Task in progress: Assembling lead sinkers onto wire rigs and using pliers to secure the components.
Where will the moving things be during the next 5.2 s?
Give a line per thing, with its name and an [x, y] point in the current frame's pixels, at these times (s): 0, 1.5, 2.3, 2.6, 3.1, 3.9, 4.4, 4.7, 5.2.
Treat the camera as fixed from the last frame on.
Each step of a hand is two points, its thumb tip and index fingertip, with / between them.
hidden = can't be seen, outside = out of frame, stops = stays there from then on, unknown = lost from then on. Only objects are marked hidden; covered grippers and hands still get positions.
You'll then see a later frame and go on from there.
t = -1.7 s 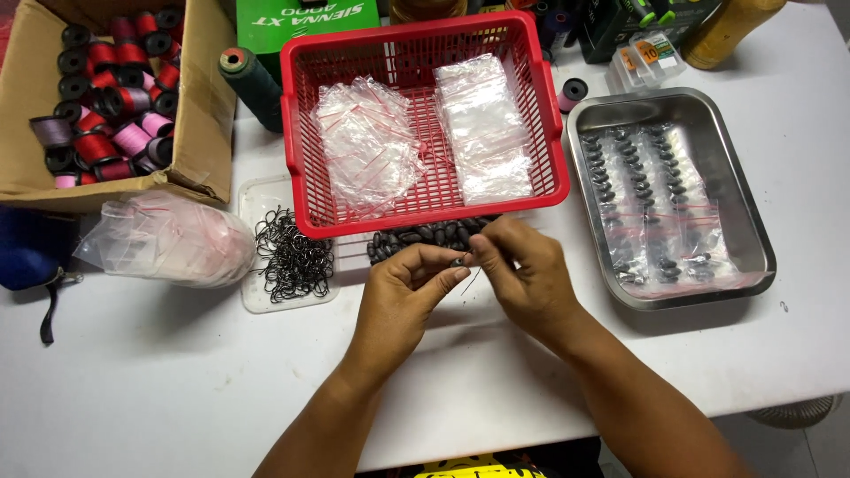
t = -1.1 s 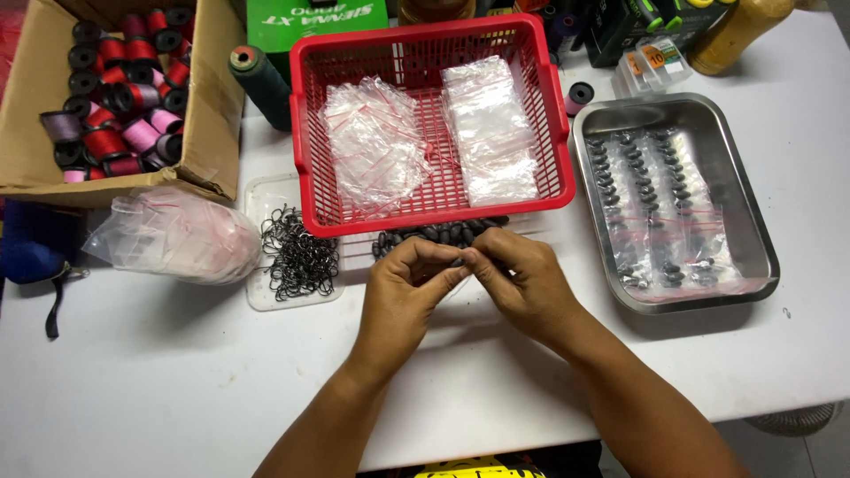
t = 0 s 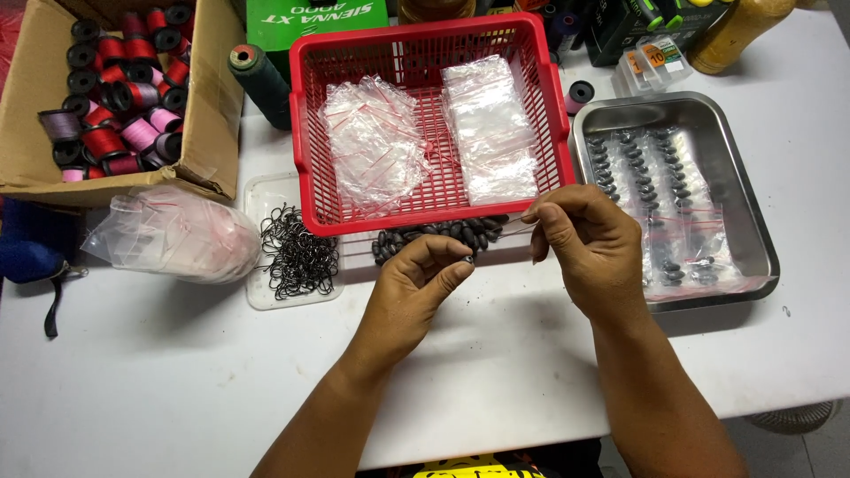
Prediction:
small oval lead sinker: [469, 260] [469, 259] [461, 254] [463, 255] [456, 247] [447, 247] [441, 238] [449, 246] [468, 256]
short thin wire: [513, 220] [509, 228] [499, 231] [485, 235] [466, 248] [476, 236] [485, 235] [489, 235] [484, 244]
left hand: [468, 262]/[469, 246] [472, 263]/[461, 250] [462, 257]/[469, 241] [463, 261]/[461, 245] [459, 255]/[453, 241] [455, 251]/[448, 237] [439, 241]/[441, 232] [443, 245]/[449, 238] [466, 258]/[464, 250]
right hand: [543, 205]/[534, 216] [531, 206]/[525, 215] [519, 217]/[512, 214] [501, 235]/[495, 225] [476, 254]/[466, 244] [494, 241]/[483, 229] [509, 239]/[495, 225] [517, 232]/[502, 223] [499, 238]/[488, 232]

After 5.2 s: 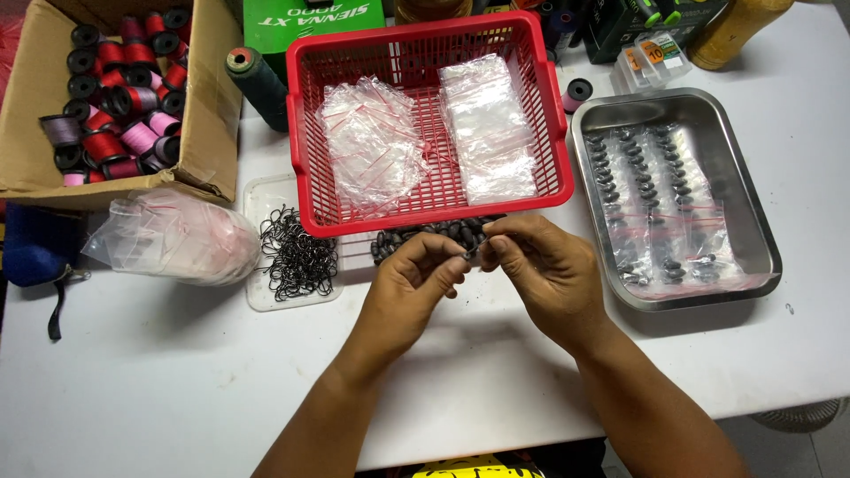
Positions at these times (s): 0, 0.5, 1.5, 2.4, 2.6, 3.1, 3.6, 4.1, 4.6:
short thin wire: [481, 244] [483, 280] [472, 282] [483, 284] [481, 288] [477, 290] [487, 286] [477, 288] [486, 290]
left hand: [463, 258]/[462, 250] [470, 266]/[475, 250] [470, 272]/[460, 258] [474, 271]/[479, 261] [472, 265]/[484, 255] [474, 268]/[486, 258] [474, 272]/[480, 250] [473, 274]/[467, 262] [476, 267]/[484, 259]
right hand: [496, 238]/[484, 232] [476, 238]/[468, 238] [467, 246]/[464, 256] [483, 237]/[475, 249] [483, 236]/[477, 251] [469, 250]/[466, 262] [474, 243]/[473, 258] [468, 249]/[468, 257] [471, 251]/[475, 265]

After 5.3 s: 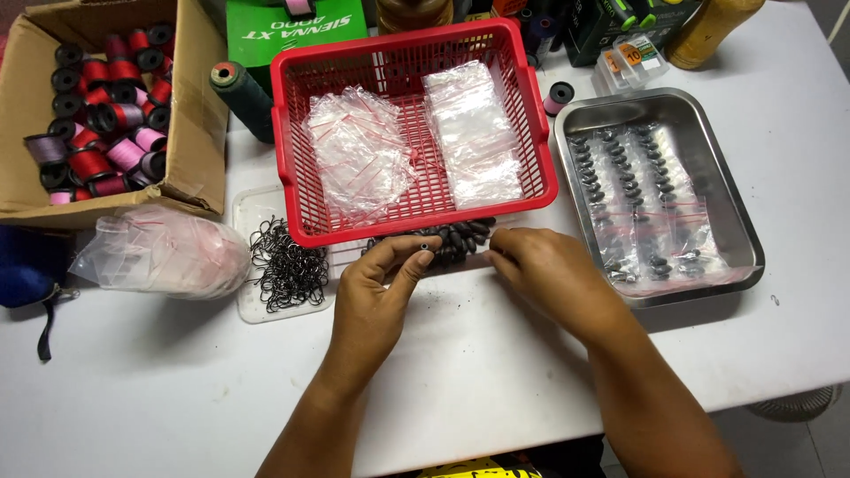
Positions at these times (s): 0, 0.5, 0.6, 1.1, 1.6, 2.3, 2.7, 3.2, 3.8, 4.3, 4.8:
small oval lead sinker: [426, 248] [424, 250] [426, 250] [423, 247] [420, 248] [443, 266] [429, 277] [446, 290] [460, 289] [525, 223] [496, 243]
short thin wire: [502, 282] [520, 275] [520, 275] [520, 275] [520, 275] [520, 275] [520, 275] hidden hidden hidden hidden
green and black long-nose pliers: [632, 13] [632, 13] [632, 13] outside outside [443, 250] [433, 236] [447, 251] [448, 255] [464, 261] [464, 276]
left hand: [428, 253]/[440, 241] [429, 258]/[434, 240] [431, 257]/[435, 241] [427, 256]/[431, 240] [424, 254]/[429, 240] [445, 264]/[460, 263] [429, 282]/[445, 283] [446, 296]/[462, 294] [453, 293]/[473, 291] [444, 291]/[436, 283] [448, 302]/[457, 274]
right hand: [494, 255]/[496, 257] [614, 119]/[633, 125] [643, 57]/[655, 55] [603, 15]/[625, 11] [627, 24]/[659, 33] [453, 302]/[467, 275] [488, 241]/[471, 209] [474, 262]/[468, 225] [467, 306]/[463, 282] [539, 215]/[519, 227] [503, 235]/[491, 250]

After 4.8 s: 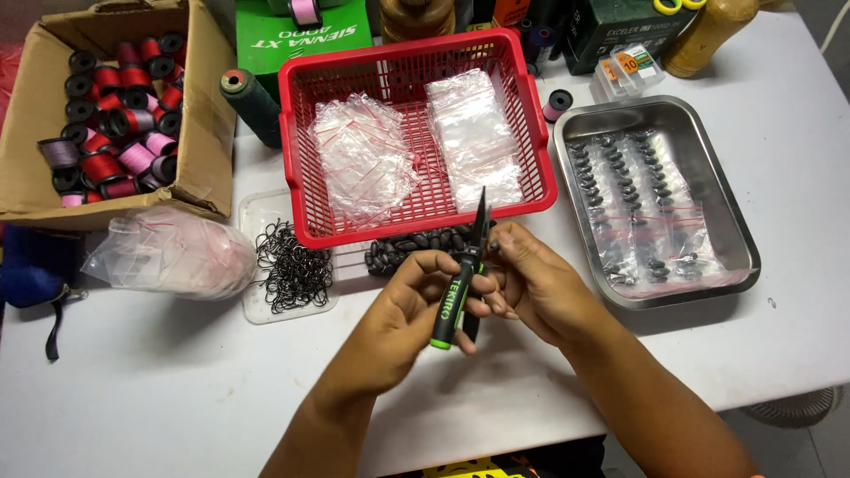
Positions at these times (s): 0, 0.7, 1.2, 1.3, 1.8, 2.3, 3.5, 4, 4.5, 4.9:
small oval lead sinker: [497, 244] [505, 237] [496, 238] [495, 240] [491, 238] hidden hidden hidden [500, 229] [513, 232]
green and black long-nose pliers: [466, 272] [446, 298] [443, 304] [443, 304] [446, 304] [450, 306] [455, 307] [454, 307] stops
left hand: [450, 301]/[459, 274] [468, 295]/[460, 257] stops
right hand: [503, 236]/[492, 252] [511, 239]/[506, 231] [501, 235]/[490, 236] [500, 238]/[489, 237] [495, 246]/[487, 234] [484, 260]/[476, 245] [492, 258]/[490, 241] [493, 253]/[490, 242] [500, 237]/[497, 232] [517, 228]/[511, 223]

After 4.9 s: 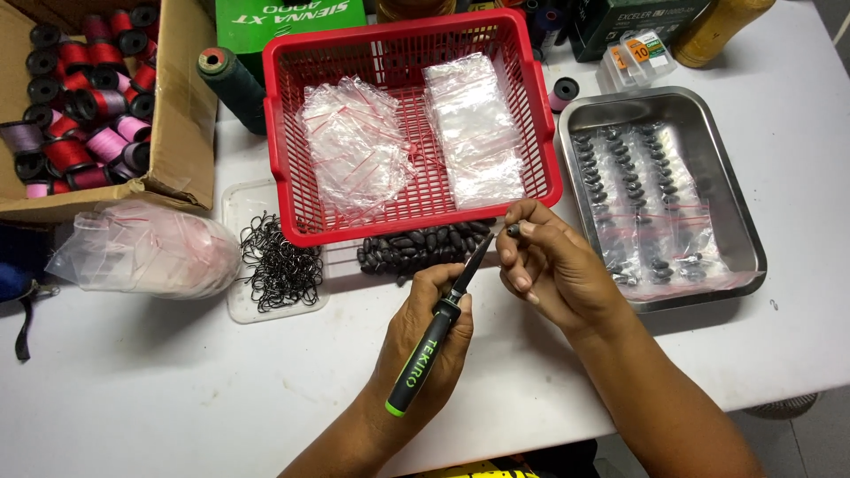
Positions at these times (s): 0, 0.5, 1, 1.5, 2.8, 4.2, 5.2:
small oval lead sinker: [514, 231] [505, 234] [494, 241] hidden hidden hidden [533, 234]
green and black long-nose pliers: [445, 311] [446, 313] [450, 313] [449, 312] [449, 311] [439, 324] [426, 293]
left hand: [467, 303]/[460, 271] [467, 303]/[460, 271] [472, 304]/[467, 272] [472, 303]/[467, 273] [471, 303]/[466, 271] [463, 299]/[445, 268] [446, 279]/[452, 266]
right hand: [518, 228]/[512, 222] [508, 243]/[502, 229] [492, 253]/[482, 238] [489, 264]/[478, 250] [490, 251]/[486, 237] [476, 317]/[484, 302] [523, 247]/[535, 232]

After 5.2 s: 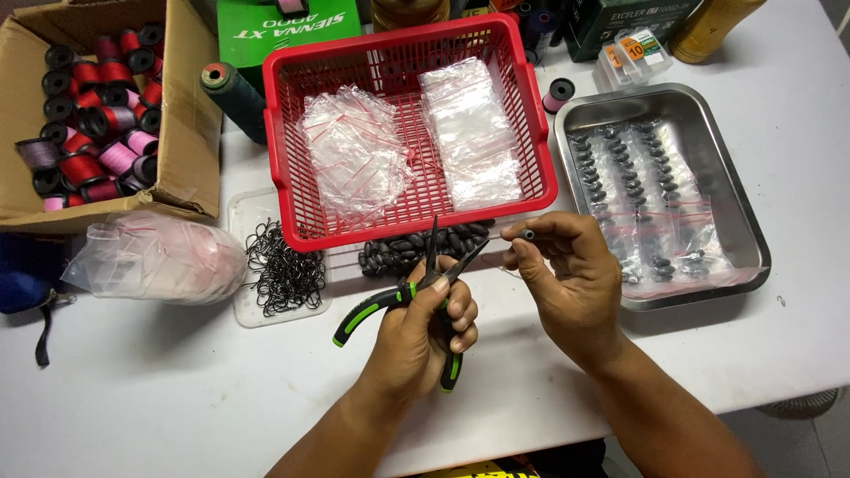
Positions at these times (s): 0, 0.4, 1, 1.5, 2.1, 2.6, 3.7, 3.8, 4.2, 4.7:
small oval lead sinker: [527, 235] [522, 232] [514, 240] [511, 244] [474, 268] [508, 249] [478, 261] [477, 261] [475, 255] [472, 253]
green and black long-nose pliers: [425, 295] [425, 297] [424, 299] [424, 300] [440, 296] [454, 270] [450, 275] [450, 275] [449, 269] [448, 267]
left hand: [444, 281]/[450, 268] [450, 285]/[451, 269] [449, 281]/[441, 273] [458, 299]/[446, 285] [442, 316]/[389, 223] [441, 282]/[443, 234] [429, 284]/[445, 255] [429, 283]/[445, 254] [432, 277]/[442, 248] [432, 271]/[446, 247]
right hand: [518, 247]/[529, 232] [522, 247]/[524, 229] [510, 254]/[511, 236] [507, 257]/[511, 236] [477, 273]/[472, 273] [504, 252]/[496, 251] [478, 270]/[468, 262] [477, 269]/[468, 260] [473, 262]/[463, 256] [468, 258]/[458, 256]

